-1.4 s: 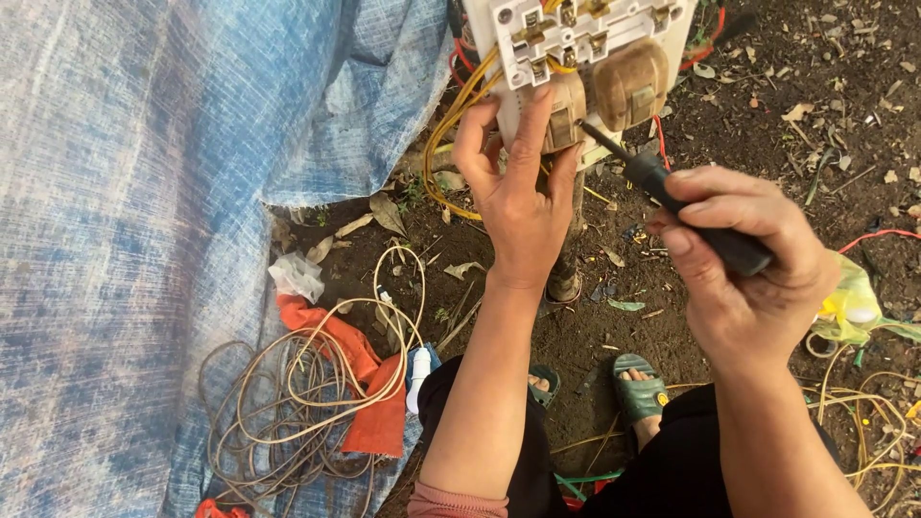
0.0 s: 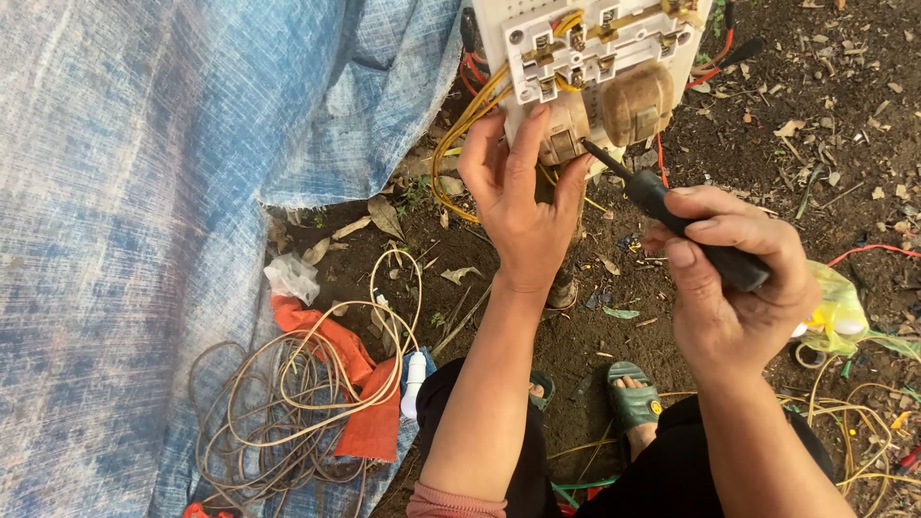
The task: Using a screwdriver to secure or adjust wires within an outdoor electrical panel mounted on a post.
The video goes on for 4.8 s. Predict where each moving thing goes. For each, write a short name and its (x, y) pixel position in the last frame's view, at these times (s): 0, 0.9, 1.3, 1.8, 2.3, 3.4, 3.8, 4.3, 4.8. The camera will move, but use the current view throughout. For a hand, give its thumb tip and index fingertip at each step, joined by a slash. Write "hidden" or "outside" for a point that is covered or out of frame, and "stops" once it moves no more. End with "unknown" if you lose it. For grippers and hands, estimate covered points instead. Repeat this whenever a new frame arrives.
black-handled screwdriver: (671, 210) (669, 195) (673, 212) (668, 220) (664, 224) (645, 227) (627, 233) (634, 230) (642, 228)
right hand: (673, 247)/(706, 236) (671, 225)/(699, 209) (675, 243)/(709, 231) (675, 253)/(707, 241) (669, 258)/(698, 247) (641, 257)/(666, 258) (614, 264)/(635, 268) (623, 252)/(655, 255) (628, 245)/(675, 239)

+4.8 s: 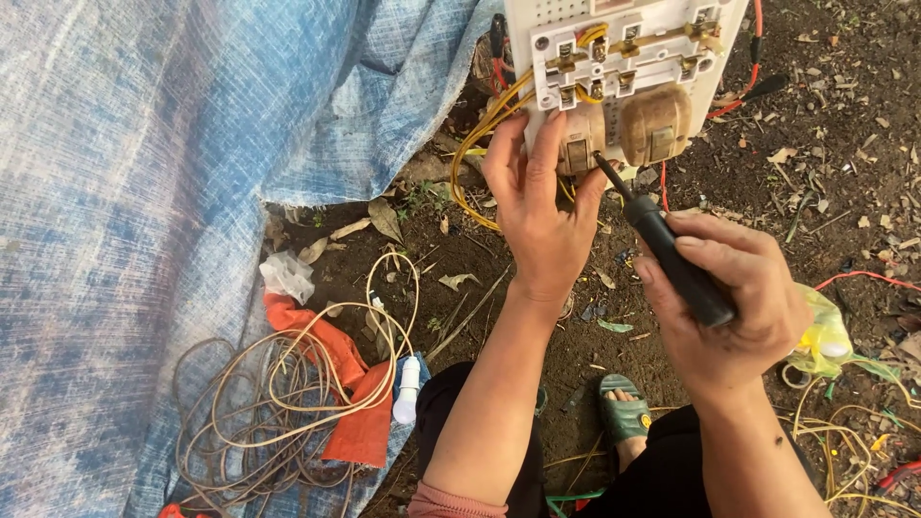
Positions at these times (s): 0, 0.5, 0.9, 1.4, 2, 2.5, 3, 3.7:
black-handled screwdriver: (661, 237) (642, 242) (657, 240) (634, 247) (641, 248) (641, 249) (646, 248) (648, 254)
right hand: (644, 254)/(694, 250) (635, 273)/(694, 264) (655, 278)/(702, 286) (620, 288)/(673, 299) (624, 298)/(691, 299) (628, 306)/(680, 309) (649, 302)/(687, 308) (639, 301)/(692, 303)

